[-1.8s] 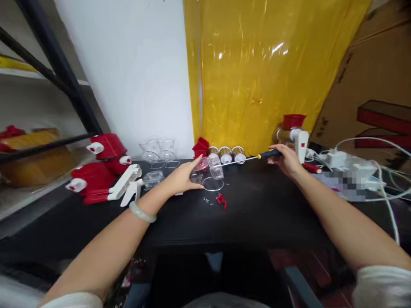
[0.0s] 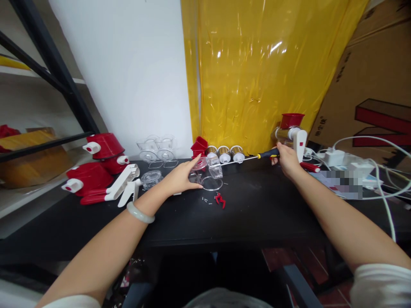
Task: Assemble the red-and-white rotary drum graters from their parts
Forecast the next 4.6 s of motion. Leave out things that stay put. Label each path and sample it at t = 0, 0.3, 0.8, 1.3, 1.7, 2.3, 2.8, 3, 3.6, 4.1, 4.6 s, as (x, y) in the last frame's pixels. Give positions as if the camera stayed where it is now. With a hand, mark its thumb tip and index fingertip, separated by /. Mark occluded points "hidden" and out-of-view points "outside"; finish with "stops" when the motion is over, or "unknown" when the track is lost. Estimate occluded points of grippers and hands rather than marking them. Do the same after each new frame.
black and yellow screwdriver: (254, 157) (256, 157) (260, 158) (252, 163) (245, 164) (237, 171) (246, 177) stops
clear plastic grater housing: (208, 172) (208, 172) (202, 153) (203, 149) (207, 150) (204, 155) (209, 158) (210, 158) (210, 164) stops
left hand: (202, 188)/(202, 154) (202, 188)/(201, 155) (195, 159)/(204, 137) (196, 146)/(202, 125) (203, 165)/(191, 135) (207, 168)/(199, 155) (210, 176)/(197, 154) (210, 174)/(196, 153) (185, 167)/(180, 144) (101, 152)/(79, 143) (99, 151)/(91, 146)
right hand: (276, 141)/(274, 151) (279, 141)/(276, 150) (279, 142)/(276, 149) (266, 149)/(265, 154) (259, 153)/(258, 157) (253, 173)/(250, 165) (242, 169)/(243, 153) (226, 172)/(225, 148) (218, 167)/(224, 157) (218, 169)/(223, 158) (218, 172)/(222, 158)

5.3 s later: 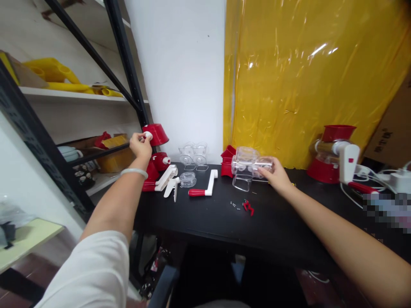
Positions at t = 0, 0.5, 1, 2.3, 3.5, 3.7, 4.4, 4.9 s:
clear plastic grater housing: (249, 167) (288, 151) (274, 155) (249, 162) (240, 151) (239, 153) (239, 156) (240, 157)
red grater base with white knob: (155, 135) (240, 166) (241, 180) (240, 183) (239, 184) stops
left hand: (149, 139)/(145, 138) (230, 167)/(225, 166) (231, 177)/(227, 176) (234, 148)/(236, 152) (245, 175)/(230, 153) (243, 177)/(231, 157) (244, 177)/(236, 164) (245, 179)/(237, 165)
right hand: (257, 168)/(263, 160) (312, 147)/(305, 151) (294, 150)/(293, 145) (250, 178)/(256, 159) (236, 134)/(248, 123) (233, 137)/(244, 126) (234, 141)/(243, 132) (239, 139)/(245, 135)

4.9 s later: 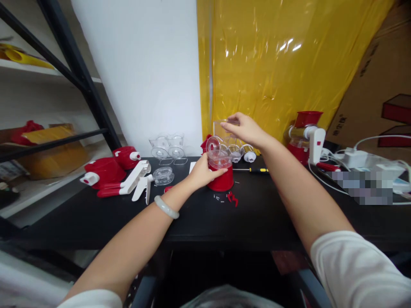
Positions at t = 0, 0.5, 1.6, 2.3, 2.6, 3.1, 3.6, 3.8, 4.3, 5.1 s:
right hand: (219, 124)/(224, 120) (220, 126)/(222, 119) (210, 124)/(222, 121) (229, 121)/(222, 114) (223, 125)/(222, 112) (224, 129)/(221, 116) (219, 138)/(220, 116) (218, 138)/(222, 116) (220, 123)/(224, 121) (218, 128)/(224, 121)

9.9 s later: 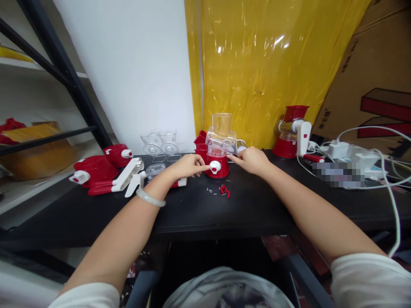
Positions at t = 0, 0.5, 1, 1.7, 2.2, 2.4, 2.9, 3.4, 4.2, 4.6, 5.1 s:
metal grating drum with white ends: (241, 146) (241, 146) (241, 146) (239, 147) (241, 139) (244, 132) (232, 141) (223, 142) stops
left hand: (213, 168)/(205, 169) (211, 171)/(205, 161) (212, 172)/(207, 154) (213, 171)/(205, 143) (211, 168)/(205, 140) (212, 169)/(205, 139) (211, 169)/(204, 139) (211, 169)/(204, 139) (211, 168)/(203, 138) stops
right hand: (227, 157)/(241, 166) (232, 154)/(233, 152) (232, 153)/(235, 157) (241, 142)/(244, 146) (237, 138)/(247, 132) (240, 132)/(255, 122) (243, 133)/(238, 140) (238, 139)/(231, 148) (237, 134)/(234, 140) stops

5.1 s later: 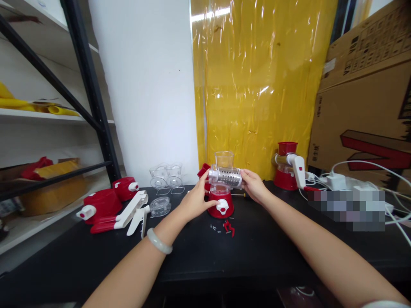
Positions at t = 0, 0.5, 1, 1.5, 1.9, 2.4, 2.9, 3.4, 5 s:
white crank handle with red grip: (187, 220) (187, 220) (187, 214) (194, 187) (199, 182) (201, 181) (201, 185) (202, 182) hidden
left hand: (219, 203)/(208, 170) (218, 202)/(204, 169) (199, 209)/(189, 202) (198, 187)/(193, 179) (202, 185)/(198, 170) (205, 185)/(202, 166) stops
right hand: (240, 171)/(236, 174) (230, 183)/(230, 173) (231, 184)/(231, 180) (232, 183)/(230, 180) (232, 183)/(230, 179) (232, 182)/(231, 180) (232, 182)/(231, 181) (232, 182)/(232, 181) (237, 174)/(242, 170)

